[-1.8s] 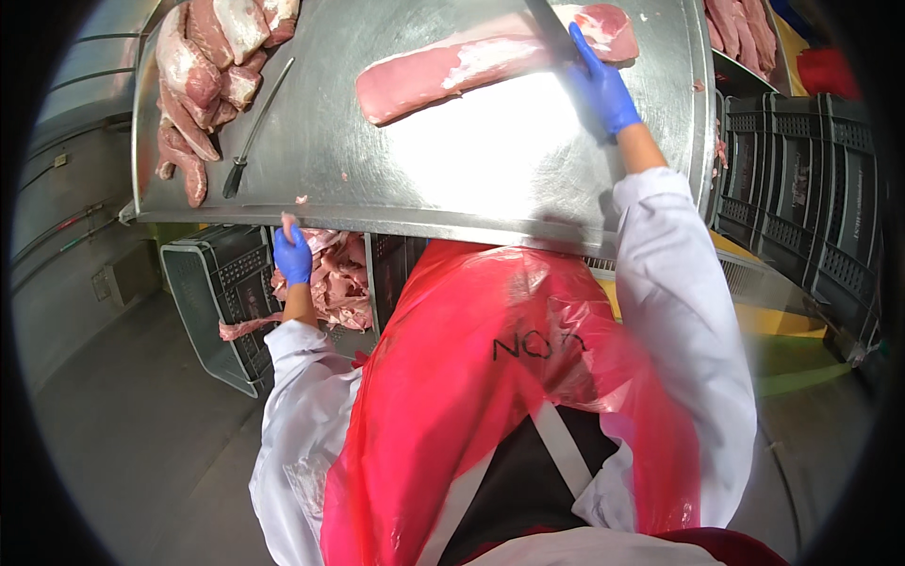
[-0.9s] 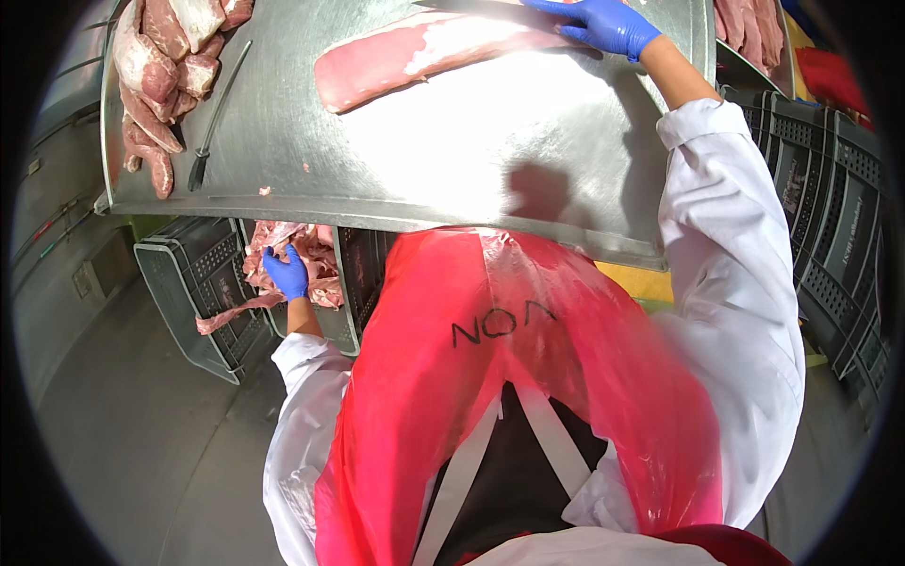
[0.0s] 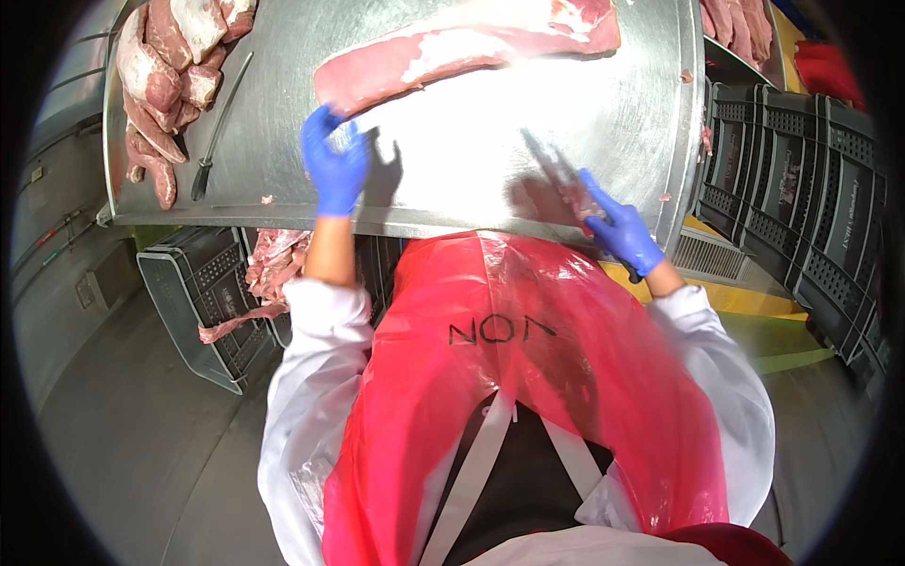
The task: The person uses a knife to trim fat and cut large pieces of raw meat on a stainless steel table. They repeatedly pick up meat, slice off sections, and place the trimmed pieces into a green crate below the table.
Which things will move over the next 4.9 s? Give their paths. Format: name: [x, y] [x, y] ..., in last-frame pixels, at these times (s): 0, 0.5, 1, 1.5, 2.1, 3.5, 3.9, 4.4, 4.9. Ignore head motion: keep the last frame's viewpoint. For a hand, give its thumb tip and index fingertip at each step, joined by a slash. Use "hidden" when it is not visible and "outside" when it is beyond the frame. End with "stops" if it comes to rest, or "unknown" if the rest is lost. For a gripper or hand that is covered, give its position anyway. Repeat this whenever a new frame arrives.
large black-handled knife: [577, 201] [529, 69] [478, 24] [488, 44] [407, 136] [595, 99] [601, 196] [631, 130] [593, 59]
long pork loin: [464, 42] [462, 39] [448, 47] [448, 47] [448, 47] [459, 44] [469, 37] [477, 21] [458, 21]
long thin strip of fat: hidden hidden [493, 28] [467, 29] [284, 152] hidden hidden hidden hidden
left hand: [357, 124]/[335, 108] [482, 36]/[471, 43] [515, 33]/[507, 38] [508, 12]/[498, 20] [243, 209]/[241, 199] [504, 29]/[506, 13] [510, 24]/[508, 10] [592, 21]/[571, 16] [574, 9]/[554, 14]
right hand: [589, 209]/[588, 164] [524, 68]/[538, 30] [500, 103]/[506, 91] [506, 98]/[506, 80] [426, 145]/[418, 110] [594, 87]/[616, 57] [609, 196]/[632, 160] [631, 121]/[659, 106] [594, 72]/[605, 39]

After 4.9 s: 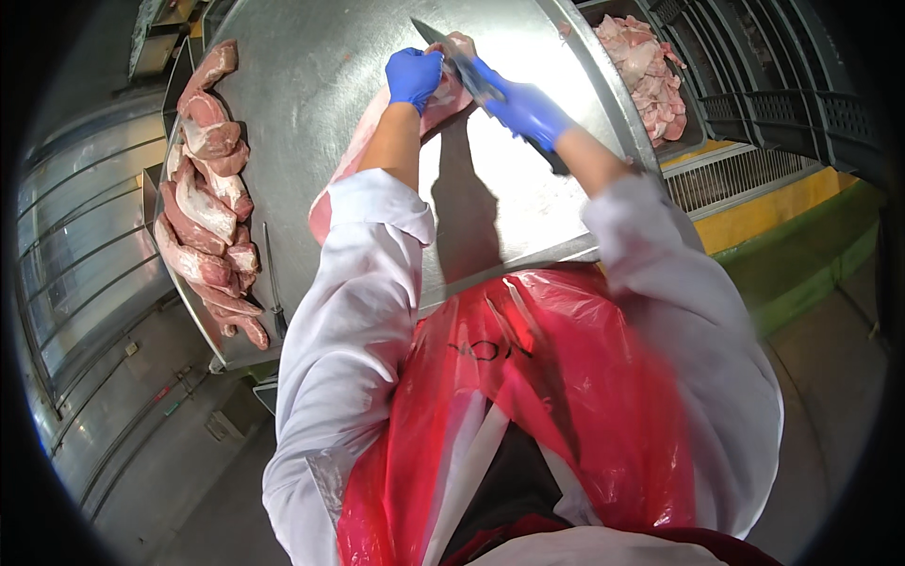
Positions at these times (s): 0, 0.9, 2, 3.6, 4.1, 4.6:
large black-handled knife: [481, 88] [456, 100] [402, 122] [362, 239] [346, 270] [491, 139]
long pork loin: [379, 125] [392, 117] [373, 145] stops
long ragged strip of meat and fat: [447, 59] [401, 63] [339, 87] hidden hidden hidden
left hand: [444, 52]/[436, 68] [386, 30]/[389, 36] [284, 37]/[290, 52] unknown
right hand: [488, 99]/[479, 60] [464, 112]/[450, 81] [409, 134]/[393, 104] [348, 236]/[345, 211] [355, 279]/[346, 252] [495, 159]/[502, 130]

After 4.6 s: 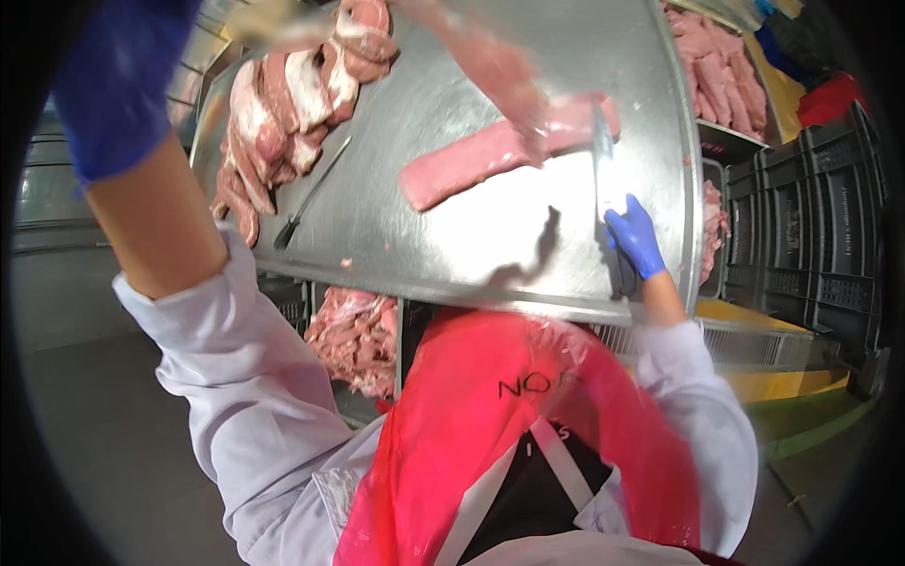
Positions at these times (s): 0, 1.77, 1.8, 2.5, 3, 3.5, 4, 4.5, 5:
large black-handled knife: [607, 198] [570, 247] [577, 252] [569, 227] [676, 230] [692, 298] [613, 278] [571, 234] [546, 270]
long ragged strip of meat and fat: hidden [491, 229] [491, 229] [471, 245] [424, 226] [475, 214] [523, 203] [486, 241] [493, 241]
small lean meat piece: hidden hidden hidden [551, 207] [630, 173] [632, 190] stops
right hand: [605, 211]/[614, 198] [591, 274]/[585, 244] [594, 275]/[588, 245] [589, 248]/[582, 221] [684, 253]/[685, 234] [708, 314]/[696, 303] [630, 287]/[630, 262] [590, 247]/[583, 225] [562, 284]/[556, 259]

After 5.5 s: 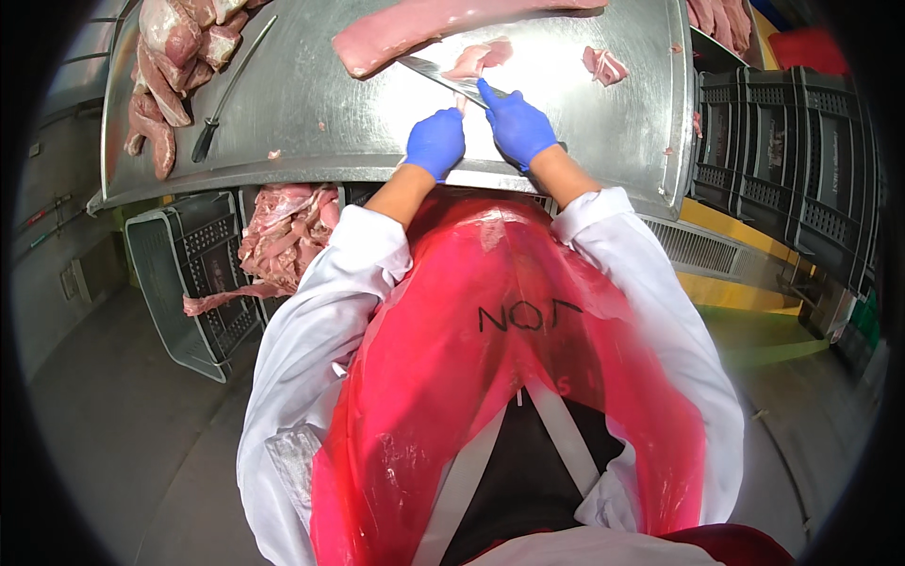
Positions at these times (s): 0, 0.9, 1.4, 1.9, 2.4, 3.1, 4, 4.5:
large black-handled knife: [474, 95] [663, 182] [698, 238] [654, 97] [628, 26] [629, 74] [596, 3] [561, 39]
long pork loin: [461, 11] [461, 11] [461, 11] [461, 11] [461, 11] [514, 26] [492, 21] [484, 21]
long ragged strip of meat and fat: [457, 109] [567, 86] [567, 86] [345, 111] hidden hidden hidden hidden
small lean meat piece: [479, 58] outside hidden hidden hidden hidden hidden hidden
left hand: [452, 125]/[450, 122] outside [649, 95]/[657, 80] [343, 107]/[336, 101] [293, 136]/[266, 119] outside outside outside
right hand: [495, 115]/[486, 86] [678, 196]/[656, 193] [698, 261]/[684, 244] [653, 118]/[649, 111] [619, 42]/[617, 40] [627, 74]/[625, 71] [593, 7]/outside [562, 35]/[575, 12]

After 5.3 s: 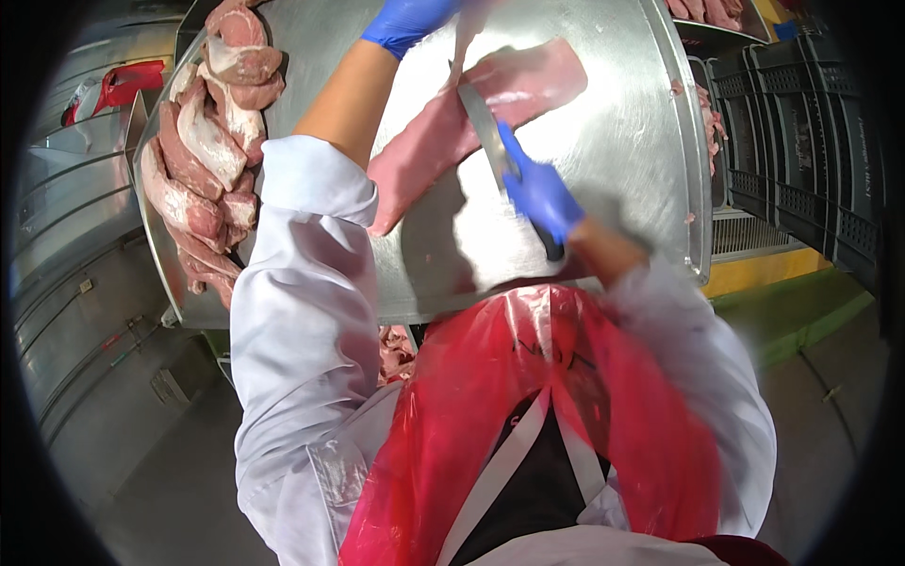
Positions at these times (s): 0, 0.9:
large black-handled knife: [498, 158] [561, 57]
left hand: outside [323, 360]/[317, 357]
right hand: [499, 161]/[496, 112] [548, 55]/[563, 22]

